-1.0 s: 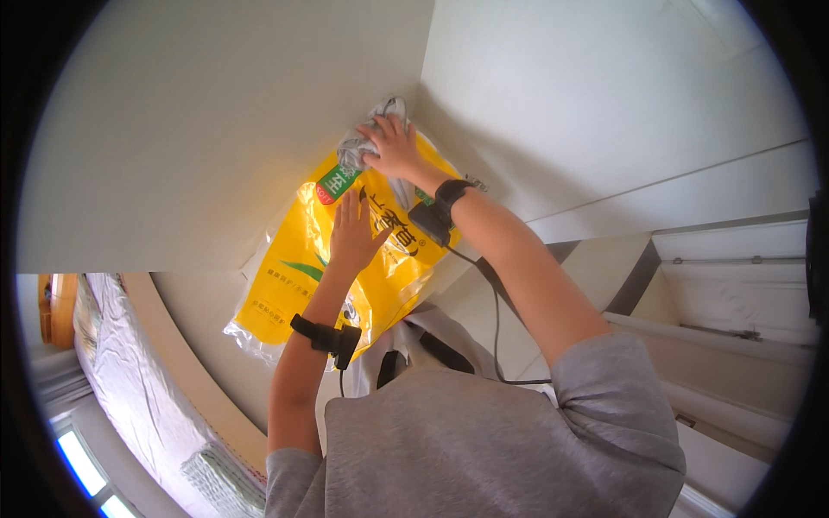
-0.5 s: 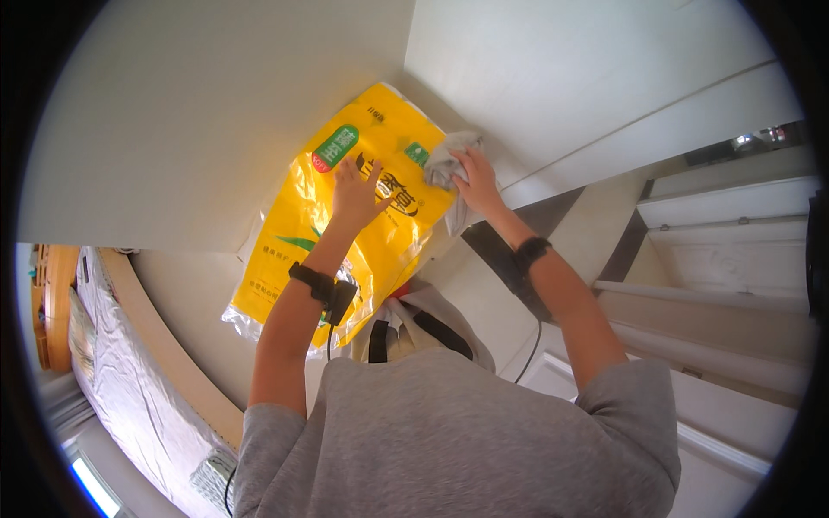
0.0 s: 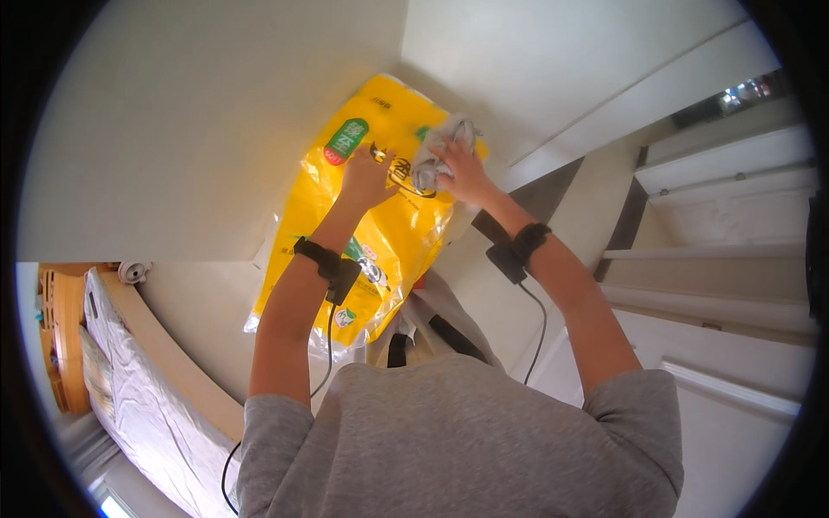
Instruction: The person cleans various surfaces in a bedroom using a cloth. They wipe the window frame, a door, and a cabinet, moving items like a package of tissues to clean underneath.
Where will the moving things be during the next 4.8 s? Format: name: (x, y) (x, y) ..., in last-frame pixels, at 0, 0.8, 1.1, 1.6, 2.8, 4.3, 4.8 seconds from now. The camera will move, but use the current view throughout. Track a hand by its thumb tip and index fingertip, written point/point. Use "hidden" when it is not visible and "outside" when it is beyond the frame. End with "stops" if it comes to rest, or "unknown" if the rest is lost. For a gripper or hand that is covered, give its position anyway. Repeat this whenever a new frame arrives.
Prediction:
gray cleaning cloth: (442, 148) (391, 95) (405, 129) (368, 108) (410, 86) (444, 168) (446, 167)
left hand: (396, 190)/(394, 150) (400, 191)/(396, 159) (397, 192)/(392, 163) (392, 195)/(390, 167) (390, 196)/(389, 163) (291, 312)/(279, 320) (299, 296)/(301, 298)
right hand: (439, 178)/(432, 150) (394, 118)/(382, 96) (420, 157)/(402, 135) (374, 129)/(364, 106) (413, 87)/(414, 95) (454, 192)/(436, 176) (454, 190)/(438, 175)

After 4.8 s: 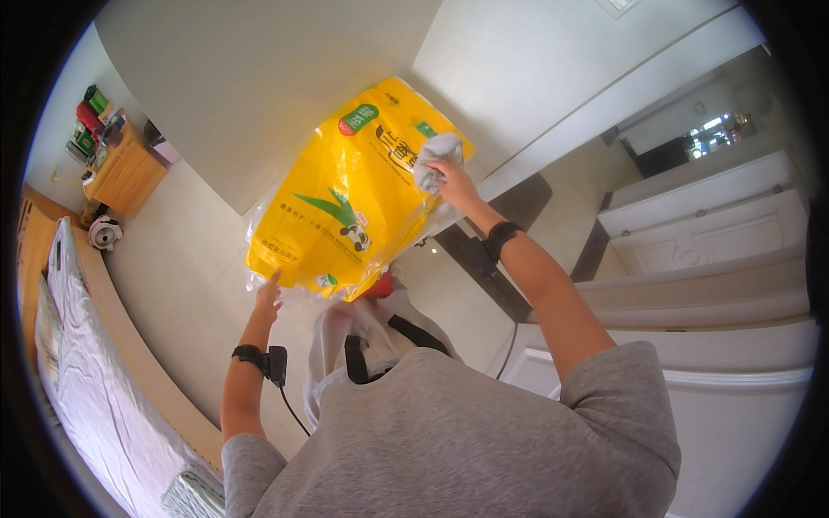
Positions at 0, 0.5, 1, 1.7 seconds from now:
yellow tissue package: (355, 190) (352, 192) (384, 174) (389, 156)
left hand: (276, 269)/(274, 278) (263, 254)/(275, 250) (356, 189)/(329, 191) (389, 162)/(394, 164)

